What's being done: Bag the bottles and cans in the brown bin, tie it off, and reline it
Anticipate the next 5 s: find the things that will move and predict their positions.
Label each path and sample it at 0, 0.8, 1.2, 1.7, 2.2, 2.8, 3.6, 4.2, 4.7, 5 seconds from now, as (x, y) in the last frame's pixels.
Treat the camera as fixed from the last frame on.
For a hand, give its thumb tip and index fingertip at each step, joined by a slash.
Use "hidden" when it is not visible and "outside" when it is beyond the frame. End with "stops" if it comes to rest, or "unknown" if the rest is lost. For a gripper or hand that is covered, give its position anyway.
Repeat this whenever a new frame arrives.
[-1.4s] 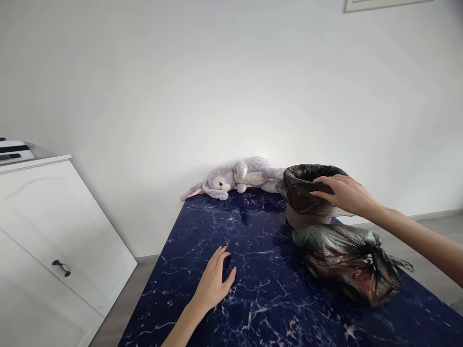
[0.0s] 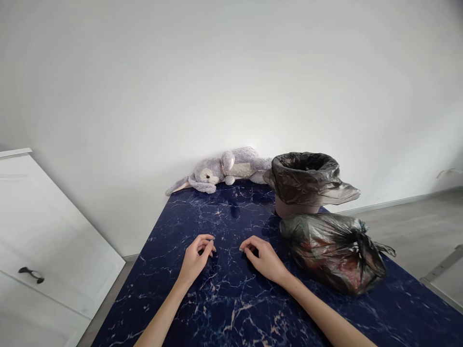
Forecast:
loose black plastic bag: (333, 252) (333, 252) (333, 252) (333, 252) (333, 252) (333, 252) (333, 252) (333, 252) (300, 244) (252, 238)
right hand: (240, 249)/(242, 251) (241, 250)/(243, 250) (241, 252)/(243, 252) (241, 253)/(243, 254) (240, 253)/(243, 254) (241, 253)/(243, 254) (254, 271)/(239, 267) (358, 274)/(368, 246) (309, 266)/(310, 244) (261, 271)/(254, 248)

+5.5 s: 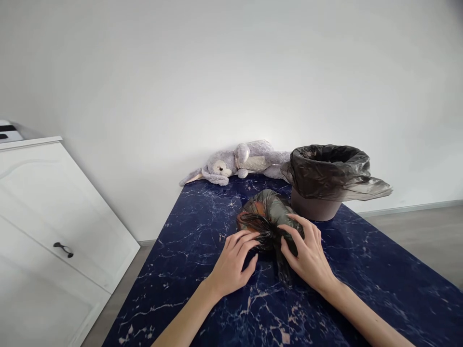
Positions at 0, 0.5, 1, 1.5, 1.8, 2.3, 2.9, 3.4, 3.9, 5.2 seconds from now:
loose black plastic bag: (268, 223) (264, 221) (262, 221) (261, 223) (264, 222) (268, 229) (270, 225) (270, 225) (271, 229) (267, 234)
clear water bottle with teal cap: hidden hidden hidden hidden hidden hidden hidden hidden (277, 240) (294, 290)
left hand: (255, 257)/(261, 244) (253, 253)/(261, 239) (242, 242)/(242, 235) (207, 228)/(210, 226) (217, 229)/(213, 224) (243, 244)/(240, 249) (215, 227)/(220, 226) (272, 274)/(287, 265) (265, 257)/(266, 234) (272, 287)/(269, 261)
right hand: (285, 240)/(279, 228) (283, 244)/(274, 237) (285, 237)/(284, 235) (314, 221)/(312, 218) (319, 222)/(319, 216) (275, 263)/(263, 254) (281, 245)/(275, 241) (287, 247)/(282, 240) (311, 225)/(304, 211) (297, 223)/(295, 221)

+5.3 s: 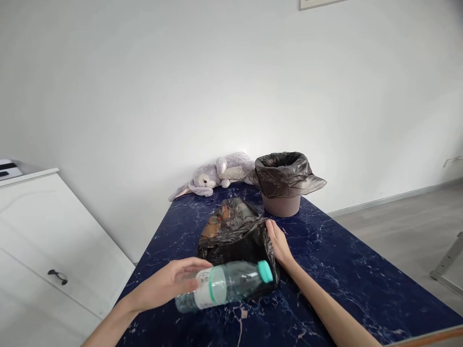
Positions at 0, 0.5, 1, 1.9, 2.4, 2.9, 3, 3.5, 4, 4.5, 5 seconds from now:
loose black plastic bag: (237, 238) (239, 245) (239, 246) (227, 248) (227, 243) (233, 250) (234, 254) (235, 258) stops
clear water bottle with teal cap: (223, 285) (142, 273) (141, 253) (145, 248) stops
clear water bottle with teal cap: hidden hidden hidden hidden hidden (235, 242) (232, 240) (172, 264) (127, 281) (129, 276) (128, 276)
left hand: (201, 281)/(214, 267) (141, 278)/(150, 265) (159, 257)/(136, 249) (235, 255)/(241, 246) (250, 252)/(248, 233) (236, 255)/(233, 249) (229, 255)/(227, 250) (159, 265)/(148, 259) (115, 263)/(107, 258) (119, 255)/(111, 250) (202, 296)/(210, 285)
right hand: (261, 224)/(261, 222) (260, 226)/(260, 224) (260, 227)/(260, 226) (249, 233)/(248, 233) (252, 228)/(248, 228) (262, 221)/(257, 220) (262, 221)/(258, 221) (261, 222)/(256, 223) stops

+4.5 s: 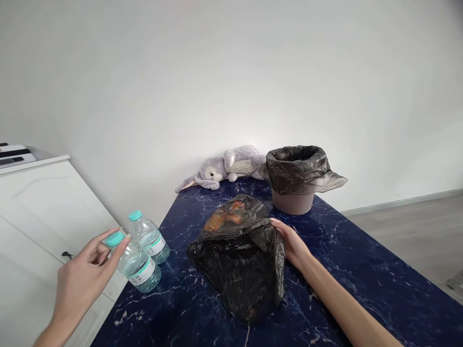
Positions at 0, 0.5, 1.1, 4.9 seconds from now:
left hand: (126, 243)/(117, 238) (209, 290)/(217, 279) (218, 231)/(218, 224) (235, 249)/(239, 236)

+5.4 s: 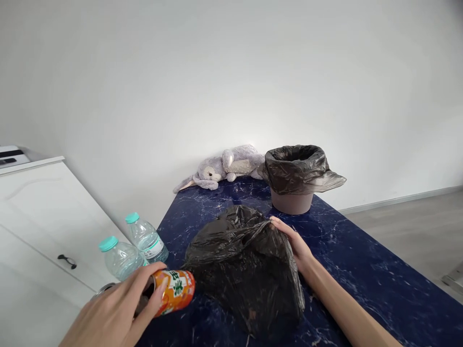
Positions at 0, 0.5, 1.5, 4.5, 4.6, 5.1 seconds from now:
loose black plastic bag: (246, 268) (245, 269) (236, 281) hidden (279, 308) (283, 292)
orange soda can: (171, 291) (156, 287) (152, 289) stops
left hand: (146, 290)/(160, 277) (137, 292)/(161, 271) (196, 323)/(212, 287) unknown
right hand: (272, 224)/(270, 217) (271, 226)/(269, 219) outside/(253, 332) unknown

